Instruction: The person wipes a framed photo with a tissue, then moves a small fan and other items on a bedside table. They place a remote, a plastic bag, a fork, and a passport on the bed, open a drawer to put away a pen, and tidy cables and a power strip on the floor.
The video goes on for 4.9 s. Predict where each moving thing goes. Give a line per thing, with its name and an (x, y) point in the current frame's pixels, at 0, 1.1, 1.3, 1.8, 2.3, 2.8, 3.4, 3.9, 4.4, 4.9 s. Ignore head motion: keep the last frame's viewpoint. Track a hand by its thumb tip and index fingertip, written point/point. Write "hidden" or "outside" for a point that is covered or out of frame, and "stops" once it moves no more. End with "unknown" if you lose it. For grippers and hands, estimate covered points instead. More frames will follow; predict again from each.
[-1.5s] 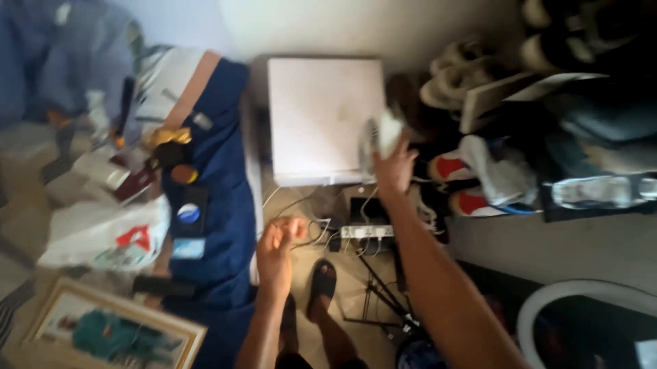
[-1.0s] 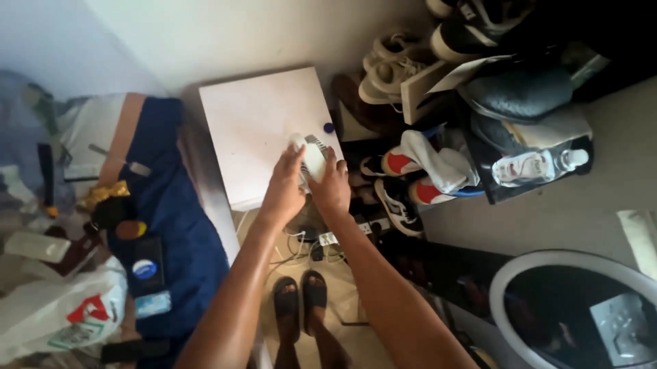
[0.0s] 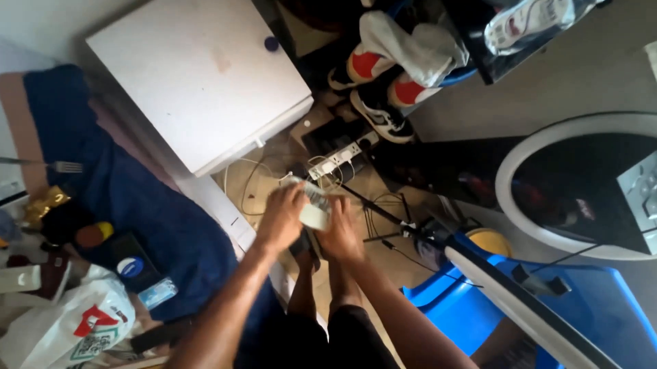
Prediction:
small white fan: (311, 205) (330, 213) (329, 211) (326, 211) stops
purple bottle cap: (271, 44) (271, 44) (271, 44) (271, 44) (271, 44) (271, 44) (263, 96) (252, 165) (328, 238) (448, 284)
crumpled white tissue: hidden hidden hidden hidden (341, 197) (305, 168) (310, 131) (304, 178) (378, 322) outside
left hand: (299, 220)/(306, 198) (330, 228)/(328, 219) (330, 224)/(327, 218) (325, 223)/(320, 210) (313, 225)/(312, 224) (266, 122)/(255, 111) (270, 81)/(279, 62) (264, 165)/(246, 151) (346, 292)/(317, 235) outside/(490, 296)
right hand: (315, 228)/(325, 198) (340, 227)/(337, 215) (338, 225)/(336, 214) (333, 221)/(331, 209) (338, 199)/(338, 192) (308, 166)/(308, 158) (312, 131)/(308, 125) (308, 175)/(309, 160) (373, 316)/(377, 284) outside

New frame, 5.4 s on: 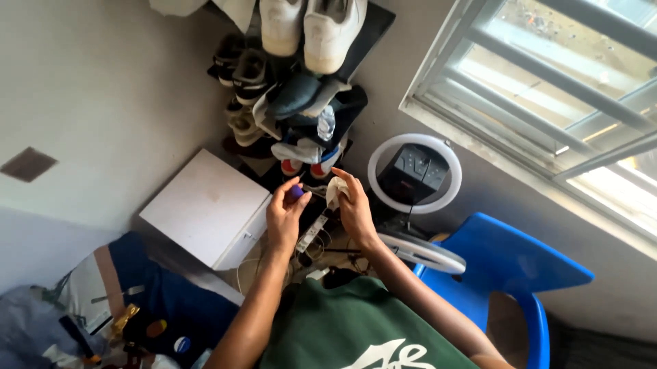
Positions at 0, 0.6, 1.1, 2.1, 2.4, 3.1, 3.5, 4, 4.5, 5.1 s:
purple bottle cap: (296, 192) (316, 119) (322, 114) (320, 153) (319, 179) (324, 189) (326, 192) (323, 190) (303, 168) hidden
clear plastic bottle with label: (326, 123) (326, 123) (327, 131) hidden hidden (321, 205) (323, 208) (319, 210) (309, 195) (309, 206)
crumpled white tissue: (336, 192) (343, 124) hidden hidden hidden hidden hidden (321, 225) (319, 219) (317, 233)
left hand: (310, 193)/(298, 180) (329, 115)/(319, 100) (328, 114)/(327, 97) (326, 157)/(322, 136) (328, 181)/(320, 161) (321, 196)/(322, 176) (317, 191)/(318, 174) (323, 188)/(325, 183) (290, 164)/(307, 161) (321, 166)/(329, 158)
right hand: (340, 193)/(333, 168) (345, 131)/(344, 109) (330, 132)/(331, 110) (318, 171)/(319, 158) (312, 196)/(318, 185) (316, 209)/(327, 198) (315, 213)/(326, 202) (313, 217)/(315, 212) (305, 218)/(301, 199) (307, 227)/(303, 225)

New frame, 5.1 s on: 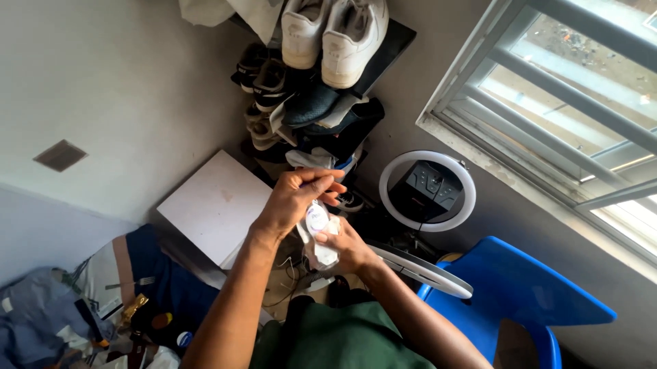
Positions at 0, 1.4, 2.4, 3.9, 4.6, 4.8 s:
purple bottle cap: hidden (335, 136) (346, 131) (354, 115) (354, 115) hidden
clear plastic bottle with label: (317, 217) (332, 150) (342, 147) (349, 129) stops
crumpled white tissue: (322, 246) hidden hidden (249, 241) (233, 253) (236, 254)
left hand: (331, 178)/(341, 171) (303, 232)/(306, 237) (351, 163)/(339, 151) (230, 247)/(228, 243) (215, 244)/(222, 252) (211, 252)/(222, 259)
right hand: (313, 239)/(309, 236) (324, 152)/(335, 143) (336, 145)/(350, 131) (252, 231)/(250, 239) (242, 252)/(236, 246) (245, 242)/(242, 244)

